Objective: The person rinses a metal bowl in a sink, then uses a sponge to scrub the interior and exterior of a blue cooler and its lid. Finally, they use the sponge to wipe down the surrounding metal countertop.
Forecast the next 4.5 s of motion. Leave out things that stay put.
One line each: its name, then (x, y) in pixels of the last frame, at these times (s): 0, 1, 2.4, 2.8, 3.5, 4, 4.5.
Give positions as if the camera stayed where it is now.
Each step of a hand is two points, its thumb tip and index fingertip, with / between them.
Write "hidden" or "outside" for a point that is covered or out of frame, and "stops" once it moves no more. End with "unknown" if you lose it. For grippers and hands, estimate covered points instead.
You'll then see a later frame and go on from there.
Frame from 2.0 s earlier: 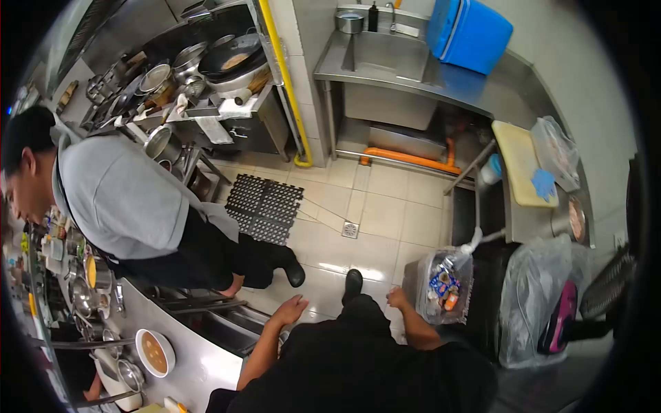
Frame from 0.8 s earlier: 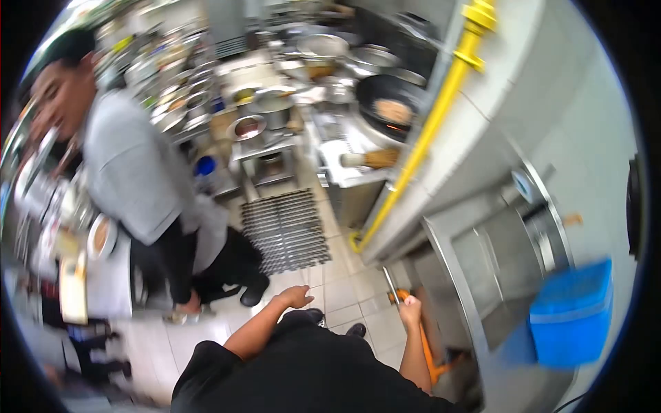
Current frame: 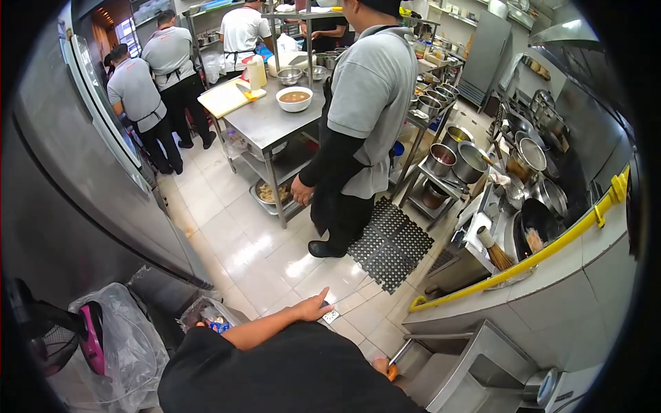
left hand: (330, 307)/(328, 290) (337, 310)/(334, 289) (358, 315)/(364, 305) (376, 339)/(381, 335) (395, 324)/(392, 313) (398, 345)/(395, 335) (404, 339)/(402, 330)
right hand: (377, 359)/(374, 360) (375, 357)/(380, 356) (423, 362)/(423, 368) outside outside outside unknown

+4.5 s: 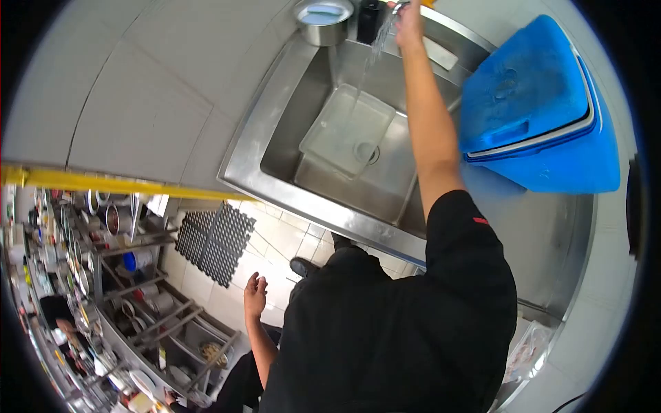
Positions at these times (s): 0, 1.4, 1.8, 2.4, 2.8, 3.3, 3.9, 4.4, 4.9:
chrome faucet: (398, 8) hidden hidden hidden hidden (411, 29) stops
left hand: (262, 279)/(257, 274) (300, 330)/(306, 329) (304, 332)/(315, 334) (262, 318)/(258, 316) (263, 236)/(265, 231) (393, 56)/(402, 64) (406, 68)/(411, 70) (352, 119)/(353, 111) (307, 149)/(302, 130)
right hand: (419, 1)/(401, 3) (251, 154)/(250, 144) (257, 155)/(257, 147) (319, 119)/(320, 117) (382, 86)/(381, 83) (426, 146)/(421, 144) (458, 220)/(456, 213) (412, 180)/(411, 180) (337, 68)/(339, 65)

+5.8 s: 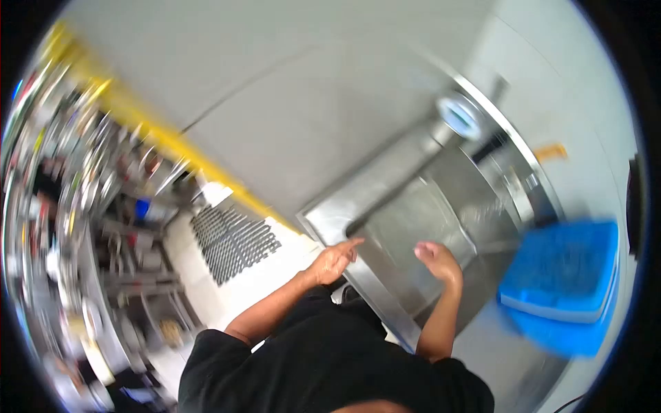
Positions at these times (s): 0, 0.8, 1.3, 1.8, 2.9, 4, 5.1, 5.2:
small metal bowl: (75, 301) (75, 301) (75, 301) (75, 301) (75, 301) (94, 257) (165, 254) (176, 252)
left hand: (349, 252)/(358, 239) (250, 368)/(259, 369) (237, 371)/(241, 368) (219, 357)/(224, 357) (159, 325)/(162, 327) (169, 341)/(170, 341) (205, 293)/(196, 291) (213, 289)/(207, 284)
right hand: (416, 253)/(418, 246) (224, 274)/(222, 264) (124, 266)/(125, 263) (70, 268)/(74, 267) (69, 291)/(71, 289) (100, 246)/(103, 248) (180, 244)/(182, 246) (195, 241)/(199, 241)

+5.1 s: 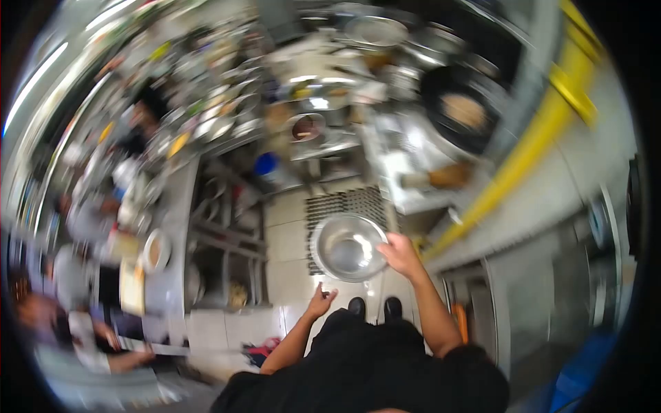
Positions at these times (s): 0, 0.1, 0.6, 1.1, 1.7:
small metal bowl: (349, 247) (369, 251) (546, 304) (539, 296) (507, 294)
left hand: (336, 291)/(318, 283) (345, 291)/(336, 281) (356, 294)/(355, 288) (412, 309)/(406, 302) (457, 322)/(456, 316)
right hand: (379, 245)/(376, 247) (402, 250)/(402, 250) (555, 323)/(552, 326) (542, 308)/(546, 307) (504, 310)/(505, 309)

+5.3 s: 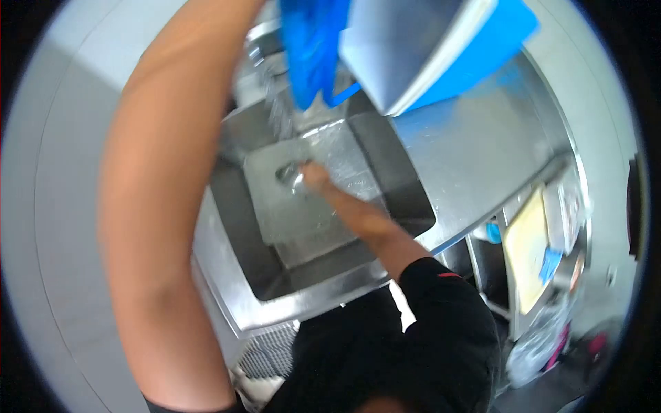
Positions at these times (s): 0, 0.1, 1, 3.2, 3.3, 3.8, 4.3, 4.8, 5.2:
blue cooler with lid: hidden (403, 49) (403, 14) hidden (418, 19) stops
small metal bowl: hidden (292, 188) (330, 181) hidden (345, 189) (298, 193) (282, 201) stops
light blue sponge: (169, 126) (169, 126) (169, 126) (169, 126) (169, 126) (169, 126) (169, 126) (160, 134) (156, 131)

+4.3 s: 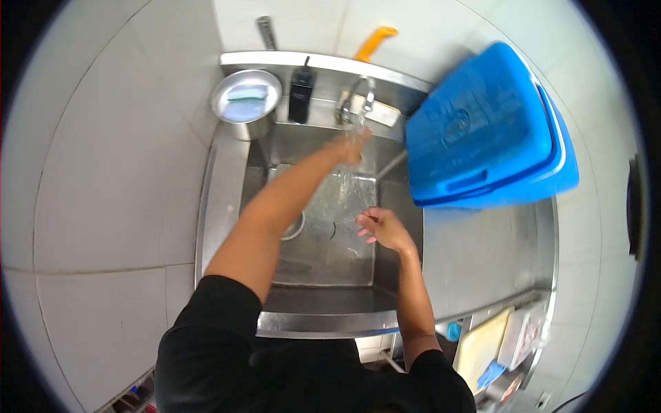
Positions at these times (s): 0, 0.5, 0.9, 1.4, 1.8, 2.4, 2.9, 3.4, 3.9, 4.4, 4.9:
light blue sponge: (246, 100) (234, 100) (230, 93) (371, 220) (500, 223) (479, 199) (540, 186) (489, 206) (577, 153) (557, 108) (578, 159)
left hand: (357, 157)/(366, 130) (305, 228)/(308, 216) (281, 236)/(291, 223) (448, 157)/(449, 112) (570, 172)/(572, 125) (559, 167)/(558, 122) (560, 157)/(560, 122) (565, 163)/(561, 126) (563, 161)/(564, 129) (568, 201)/(576, 169) (566, 215)/(575, 186)
right hand: (358, 216)/(358, 221) (239, 113)/(237, 88) (232, 107)/(245, 83) (371, 222)/(379, 212) (498, 225)/(506, 230) (483, 195)/(480, 206) (533, 178)/(544, 191) (495, 197)/(490, 205) (570, 156)/(582, 153) (560, 123)/(562, 102) (578, 168)/(584, 165)

